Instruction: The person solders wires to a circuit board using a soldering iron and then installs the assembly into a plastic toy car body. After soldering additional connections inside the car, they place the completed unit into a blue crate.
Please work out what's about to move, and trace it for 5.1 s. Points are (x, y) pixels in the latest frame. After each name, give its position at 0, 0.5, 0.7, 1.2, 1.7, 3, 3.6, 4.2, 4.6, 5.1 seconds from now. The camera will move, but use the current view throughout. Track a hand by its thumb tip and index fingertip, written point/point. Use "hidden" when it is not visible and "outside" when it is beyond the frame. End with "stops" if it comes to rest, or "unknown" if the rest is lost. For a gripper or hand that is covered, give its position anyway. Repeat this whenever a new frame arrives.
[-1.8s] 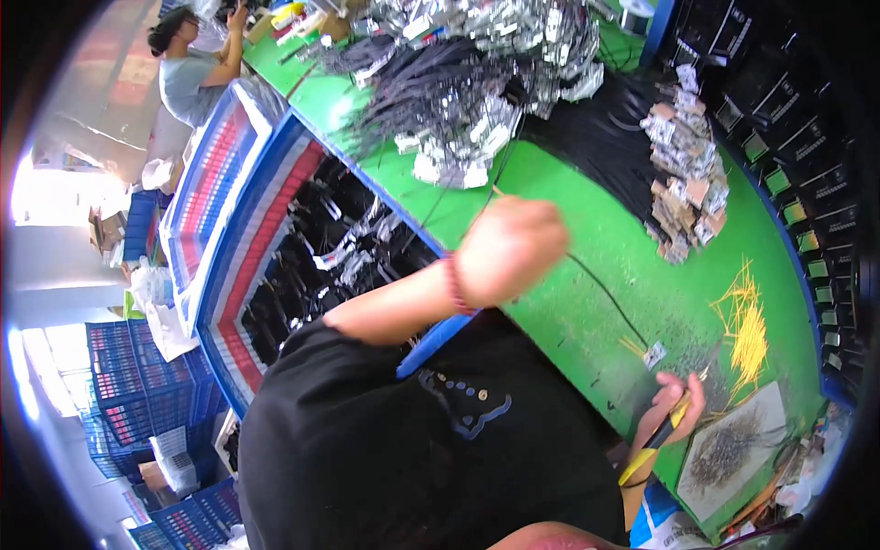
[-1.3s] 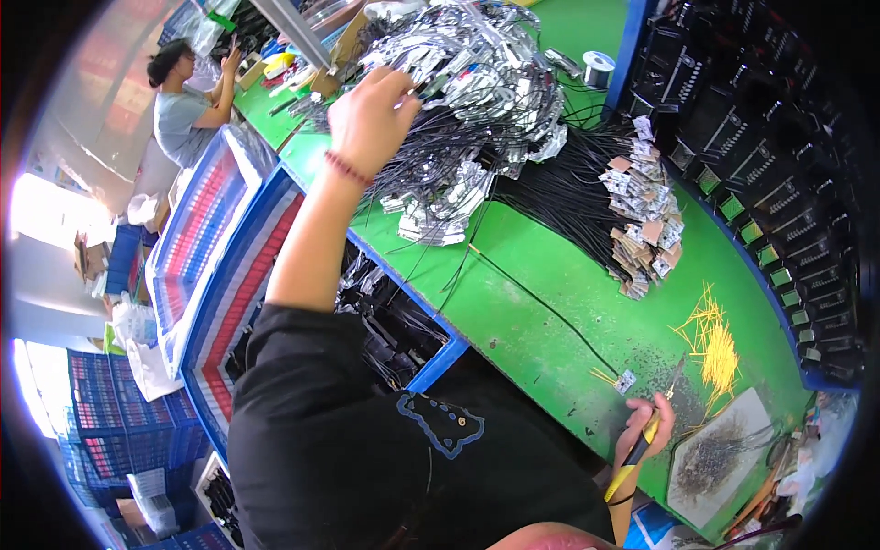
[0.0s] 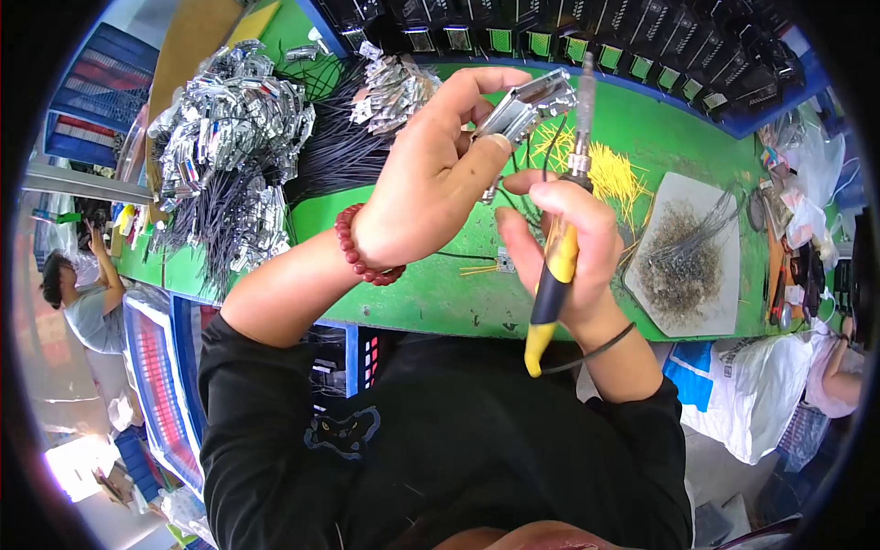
yellow and black soldering iron: (565, 227) (554, 247) (547, 265) (559, 277) (567, 273) (563, 287) (695, 344) (709, 334) (712, 331) (595, 304)
silver metal strip module with black wires: (523, 113) (352, 192) (348, 213) stops
left hand: (502, 143)/(518, 93) (357, 207)/(348, 177) (347, 230)/(338, 200) (488, 259)/(490, 252) (501, 254)/(505, 247) (507, 277)/(506, 271) (493, 266)/(498, 260) (492, 264)/(493, 260) (500, 264)/(500, 257) (506, 262)/(503, 258)
right hand: (500, 212)/(537, 187) (544, 243)/(530, 227) (525, 250)/(518, 233) (526, 258)/(534, 239) (530, 257)/(548, 230) (527, 274)/(543, 250) (701, 333)/(697, 312) (703, 313)/(708, 310) (711, 314)/(713, 311) (580, 296)/(593, 288)

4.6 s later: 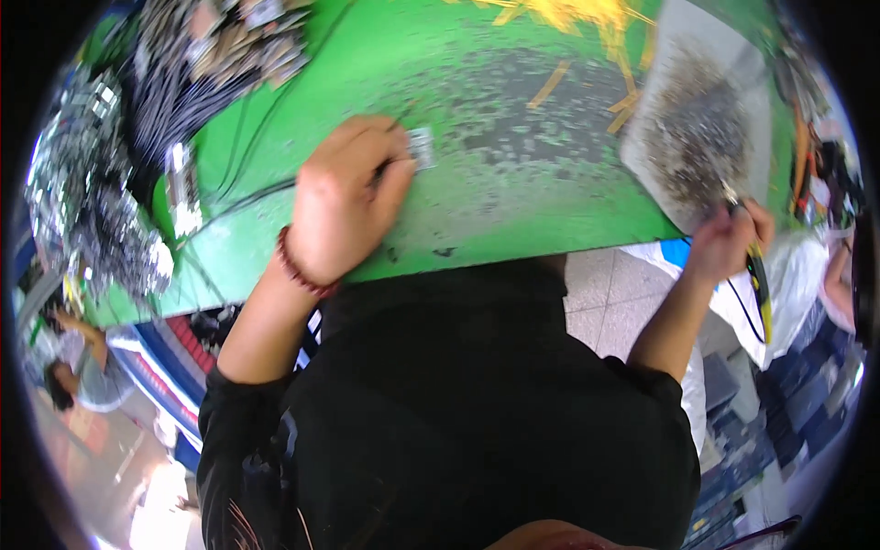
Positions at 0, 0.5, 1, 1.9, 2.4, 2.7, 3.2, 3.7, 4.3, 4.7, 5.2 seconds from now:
yellow and black soldering iron: (744, 231) (579, 209) (569, 206) (568, 208) (573, 207) (582, 190) (530, 109) (559, 209) (541, 184) (548, 202) (748, 253)
left hand: (405, 162)/(400, 152) (415, 155)/(409, 151) (415, 152)/(408, 151) (413, 148)/(405, 146) (417, 148)/(403, 149) (417, 147)/(403, 148) (411, 149)/(403, 137) (410, 159)/(397, 158) (416, 184)/(413, 187) (417, 170)/(410, 162) (388, 153)/(388, 154)
right hand: (743, 206)/(747, 203) (550, 199)/(573, 178) (532, 200)/(559, 174) (526, 198)/(554, 173) (541, 196)/(570, 176) (553, 176)/(583, 135) (441, 94)/(448, 33) (482, 171)/(517, 128) (456, 164)/(486, 105) (478, 173)/(489, 130) (744, 214)/(748, 210)

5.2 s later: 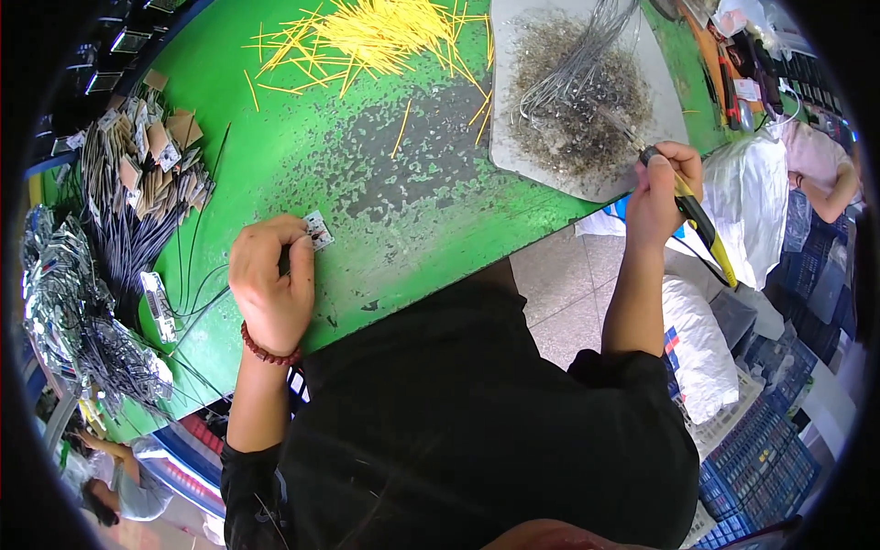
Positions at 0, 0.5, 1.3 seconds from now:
yellow and black soldering iron: (677, 190) (661, 173) (452, 231)
left hand: (299, 238)/(297, 240) (295, 237)/(292, 240) (314, 224)/(308, 230)
right hand: (657, 153)/(660, 147) (638, 142)/(644, 138) (416, 231)/(434, 203)

